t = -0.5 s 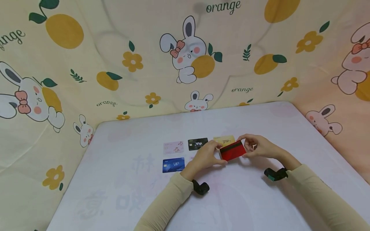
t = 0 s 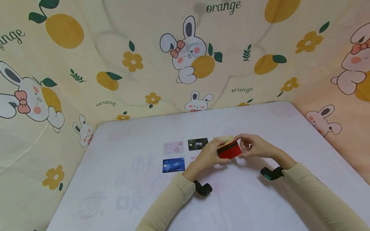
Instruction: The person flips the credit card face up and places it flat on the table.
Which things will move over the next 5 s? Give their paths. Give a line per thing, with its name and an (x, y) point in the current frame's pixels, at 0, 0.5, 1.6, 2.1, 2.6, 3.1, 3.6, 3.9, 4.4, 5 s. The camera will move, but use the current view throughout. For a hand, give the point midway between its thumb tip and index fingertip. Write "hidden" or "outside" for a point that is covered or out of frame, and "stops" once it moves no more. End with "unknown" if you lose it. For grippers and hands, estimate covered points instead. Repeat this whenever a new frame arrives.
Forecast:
left hand: (233, 151) (234, 151) (232, 147) (232, 144) (233, 142) (233, 142) (232, 141) (232, 140) (231, 141) (229, 144)
right hand: (240, 150) (237, 151) (235, 149) (233, 150) (231, 153) (230, 153) (230, 155) (231, 155) (232, 152) (237, 150)

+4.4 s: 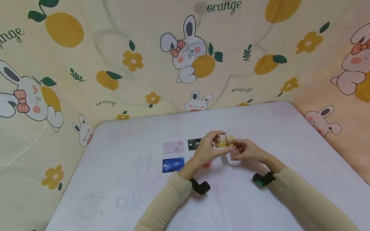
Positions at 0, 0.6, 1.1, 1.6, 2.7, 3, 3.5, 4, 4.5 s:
red VIP credit card: (229, 145) (230, 146) (231, 146) (231, 146) (232, 148) (232, 150) (231, 154) (231, 157) (231, 158)
left hand: (231, 141) (229, 144) (227, 145) (226, 145) (225, 150) (225, 151) (224, 156) (223, 158) (224, 160)
right hand: (232, 152) (238, 150) (241, 149) (242, 148) (244, 149) (245, 150) (245, 153) (244, 156) (243, 157)

